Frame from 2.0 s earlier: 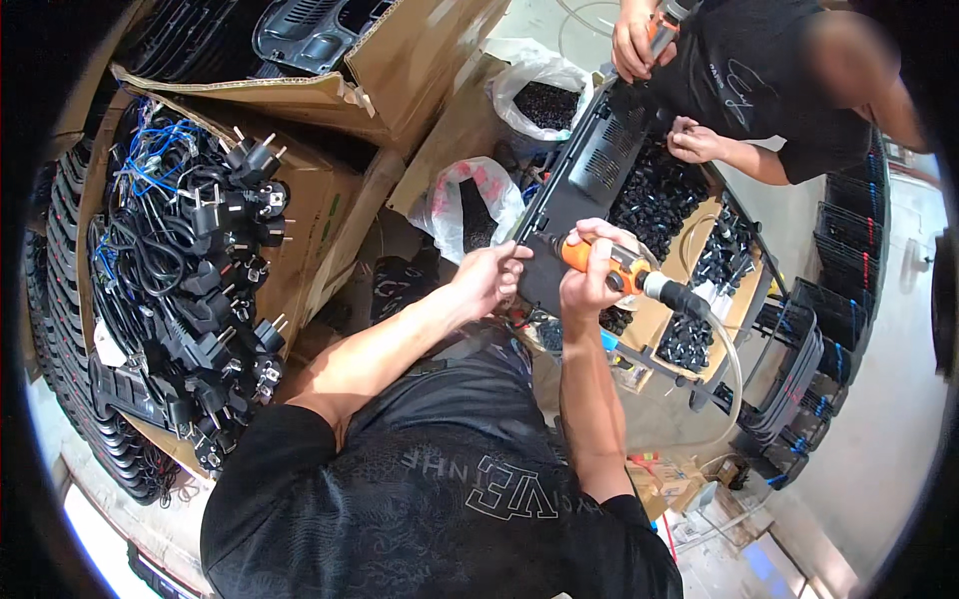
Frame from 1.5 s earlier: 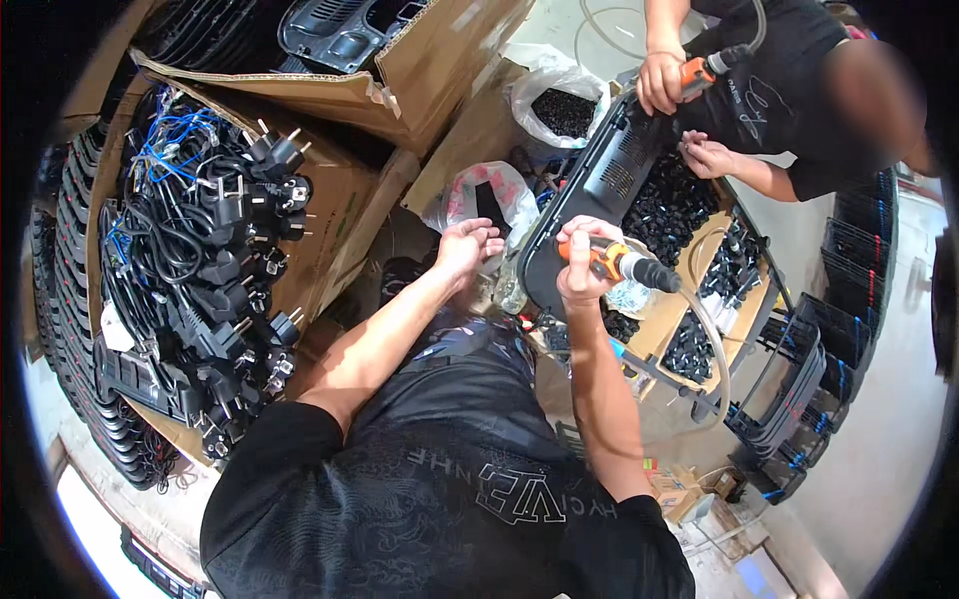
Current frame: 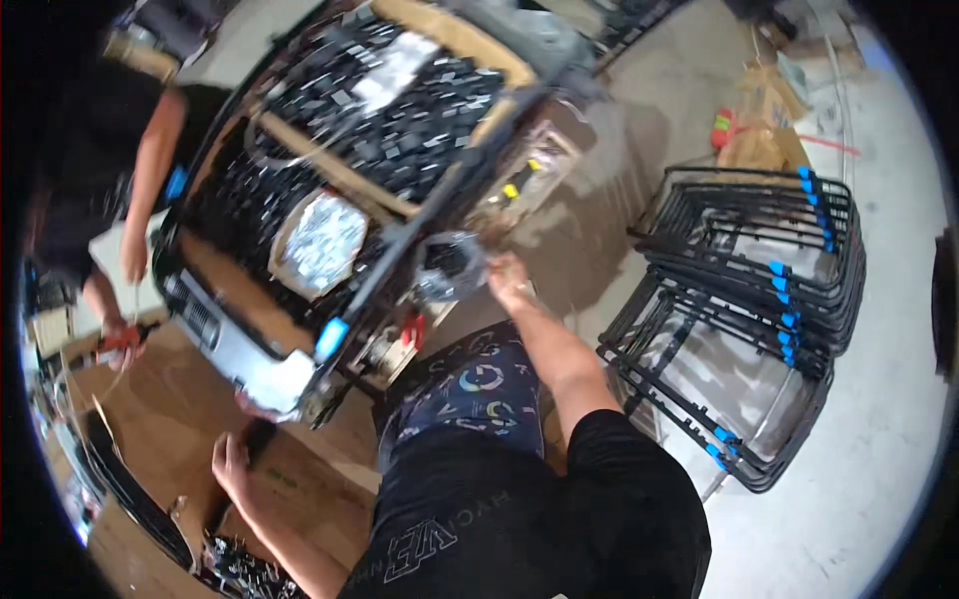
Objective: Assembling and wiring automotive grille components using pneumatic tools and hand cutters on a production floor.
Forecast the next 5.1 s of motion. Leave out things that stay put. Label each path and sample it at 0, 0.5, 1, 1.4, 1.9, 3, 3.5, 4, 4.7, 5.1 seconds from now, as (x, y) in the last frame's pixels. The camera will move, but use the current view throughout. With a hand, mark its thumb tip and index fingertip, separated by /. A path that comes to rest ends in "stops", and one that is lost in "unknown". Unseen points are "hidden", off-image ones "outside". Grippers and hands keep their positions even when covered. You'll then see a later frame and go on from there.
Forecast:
black tubular frame with blue clips: hidden hidden (775, 227) (736, 163) (760, 216) (324, 216) (136, 242) (252, 240) (297, 211) (297, 211)
black tubular frame with blue clips: hidden hidden (798, 251) (777, 223) (812, 240) hidden hidden hidden hidden hidden
left hand: (230, 436)/(234, 436) (752, 239)/(747, 229) (805, 264)/(796, 246) (766, 181)/(757, 166) (736, 242)/(731, 226) (284, 532)/(286, 538) (120, 418)/(114, 413) (221, 409)/(235, 410) (202, 497)/(195, 498) (256, 591)/(253, 594)
right hand: (492, 256)/(494, 258) (498, 334)/(489, 336) (556, 435)/(553, 435) (651, 367)/(654, 363) (792, 272)/(806, 267) unknown

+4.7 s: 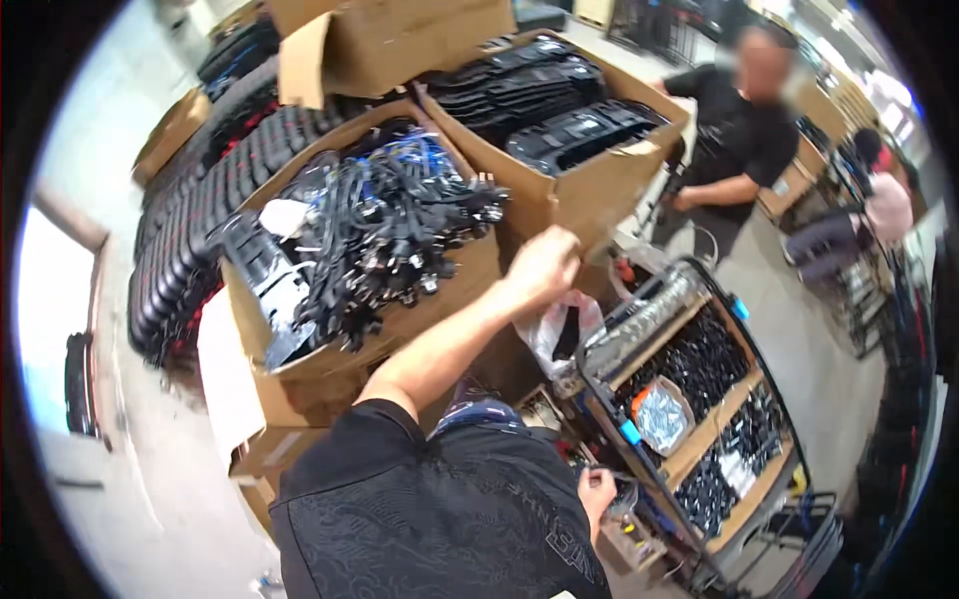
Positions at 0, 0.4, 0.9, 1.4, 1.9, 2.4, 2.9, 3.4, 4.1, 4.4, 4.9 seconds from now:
black power cord with colored leads: hidden (396, 172) (464, 133) (686, 484) (588, 579) (588, 550) (639, 542) (596, 558) (578, 556) (577, 545) (579, 532)
left hand: (575, 260)/(574, 246) (401, 184)/(393, 172) (494, 133)/(493, 114) (677, 474)/(659, 464) (585, 571)/(568, 542) (562, 539)/(550, 519) (659, 539)/(673, 524) (611, 551)/(626, 544) (592, 558)/(588, 552) (600, 540)/(597, 535) (599, 523)/(591, 521)
right hand: (588, 469)/(593, 477) (593, 441)/(600, 446) (608, 445)/(614, 450) (755, 472)/(730, 472) outside (686, 586)/(669, 586) (630, 539)/(602, 540) (599, 548)/(566, 560) (598, 558)/(583, 550) (585, 541)/(573, 535) (584, 534)/(571, 529)

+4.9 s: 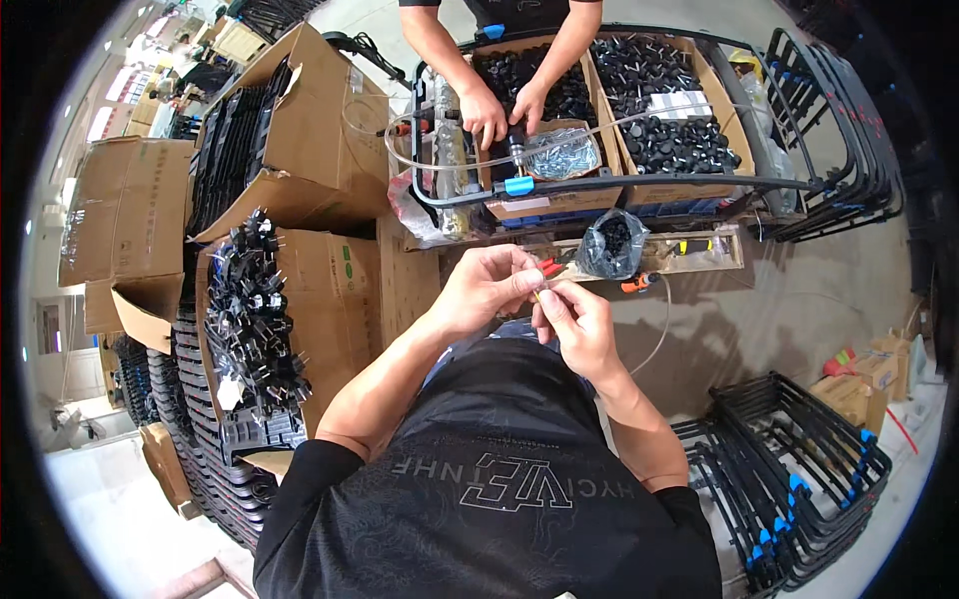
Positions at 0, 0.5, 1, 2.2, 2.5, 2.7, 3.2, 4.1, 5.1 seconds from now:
black power cord with colored leads: (539, 299) (530, 315) (487, 261) (461, 227) (465, 225) (465, 223) (471, 242) (460, 230) (445, 207)
left hand: (537, 272)/(536, 278) (529, 276)/(527, 282) (483, 242)/(483, 241) (464, 206)/(466, 206) (467, 204)/(467, 207) (466, 205)/(467, 207) (466, 203)/(468, 204) (456, 125)/(453, 127) (441, 109)/(438, 106)
right hand: (544, 296)/(536, 306) (531, 300)/(521, 313) (485, 257)/(481, 266) (465, 225)/(461, 231) (467, 227)/(465, 230) (468, 224)/(464, 226) (471, 264)/(476, 269) (478, 273)/(488, 275) (445, 231)/(456, 228)

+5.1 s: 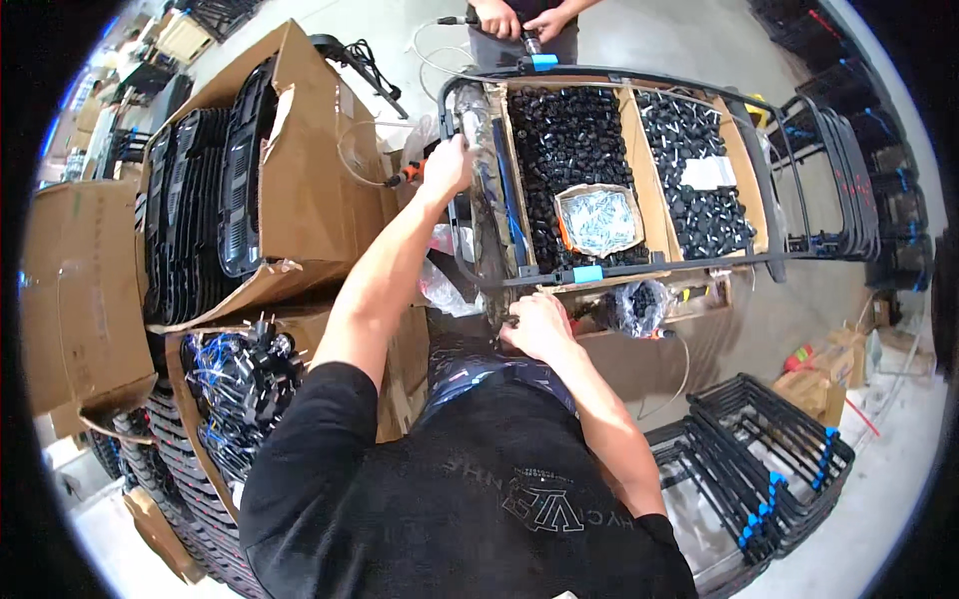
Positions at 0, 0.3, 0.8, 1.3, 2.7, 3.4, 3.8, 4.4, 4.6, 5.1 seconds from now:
black power cord with colored leads: (494, 292) (508, 298) (500, 299) (492, 306) (520, 328) (520, 325) (524, 327) (519, 330) (520, 329) (512, 325)
left hand: (473, 158)/(467, 152) (501, 288)/(489, 299) (506, 291)/(509, 300) (497, 292)/(497, 297) (516, 326)/(520, 322) (518, 312)/(512, 312) (524, 320)/(524, 322) (518, 329)/(517, 325) (520, 326)/(517, 320) (509, 336)/(514, 333)
right hand: (509, 330)/(517, 323) (510, 315)/(517, 301) (608, 306)/(608, 303) (618, 305)/(623, 296) (528, 330)/(526, 323) (522, 342)/(519, 334) (522, 340)/(520, 337) (520, 339)/(518, 333) (521, 336)/(521, 330) (557, 322)/(558, 324)

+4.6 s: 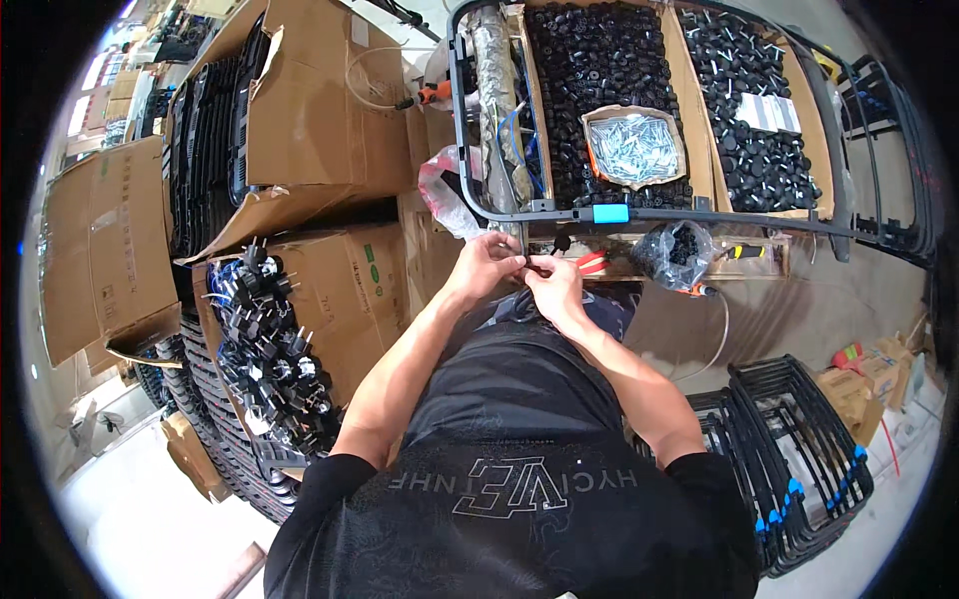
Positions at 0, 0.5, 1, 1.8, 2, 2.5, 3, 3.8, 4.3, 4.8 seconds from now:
black power cord with colored leads: (526, 261) (521, 250) (519, 244) (522, 251) (524, 250) (528, 249) (524, 240) (514, 145) stops
small black strain relief clip: (530, 267) (515, 266) (510, 272) (525, 260) (527, 257) (532, 256) (533, 249) (523, 225) (533, 227) (526, 220)
red-handled pliers: (592, 262) (596, 259) (584, 271) (557, 294) (556, 294) (550, 298) (545, 297) (523, 266) (545, 269) (540, 255)
left hand: (522, 257)/(521, 250) (513, 267)/(520, 265) (506, 271)/(514, 265) (518, 256)/(531, 253) (518, 255)/(531, 252) (527, 250)/(540, 248) (504, 225)/(506, 205) (513, 227)/(512, 213) (522, 223)/(510, 211) (513, 233)/(506, 212)
right hand: (527, 269)/(529, 262) (587, 259)/(590, 262) (583, 253)/(581, 255) (564, 325)/(571, 298) (563, 323)/(572, 297) (552, 329)/(573, 296) (541, 328)/(570, 291) (518, 292)/(551, 263) (548, 292)/(536, 267) (547, 281)/(541, 272)

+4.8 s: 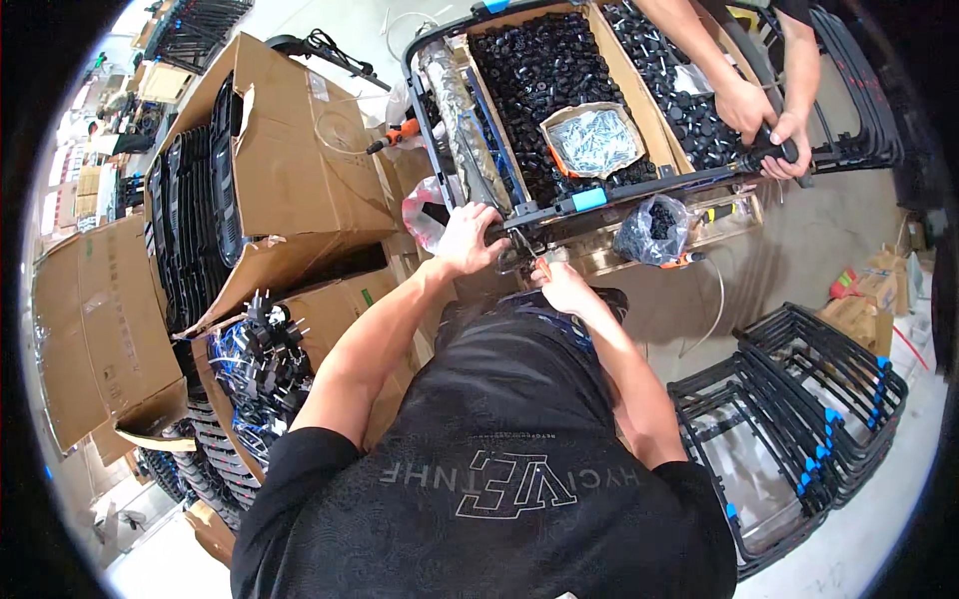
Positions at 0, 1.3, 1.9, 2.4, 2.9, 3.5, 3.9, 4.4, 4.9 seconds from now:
orange pneumatic screwdriver: (679, 261) (679, 261) (679, 261) (685, 262) (691, 264) (686, 263) (689, 301) (681, 307) (693, 261)
red-handled pliers: (535, 261) (562, 256) (617, 271) stops
black vented plastic cover: hidden hidden (185, 190) (193, 184) (168, 116) (446, 139) (460, 133) (478, 129) (478, 129)
left hand: (506, 243)/(495, 225) (493, 235)/(482, 224) (200, 214)/(194, 206) (184, 223)/(179, 231) (176, 103)/(192, 99) (430, 129)/(418, 132) (436, 123)/(418, 134) (487, 226)/(482, 220) (491, 225)/(492, 227)
right hand: (546, 284)/(538, 278) (566, 274)/(555, 267) (626, 266)/(625, 262) (642, 321)/(637, 319) (676, 283)/(682, 282) (678, 255)/(669, 260) (695, 285)/(688, 293) (717, 285)/(707, 292) (734, 235)/(726, 243)

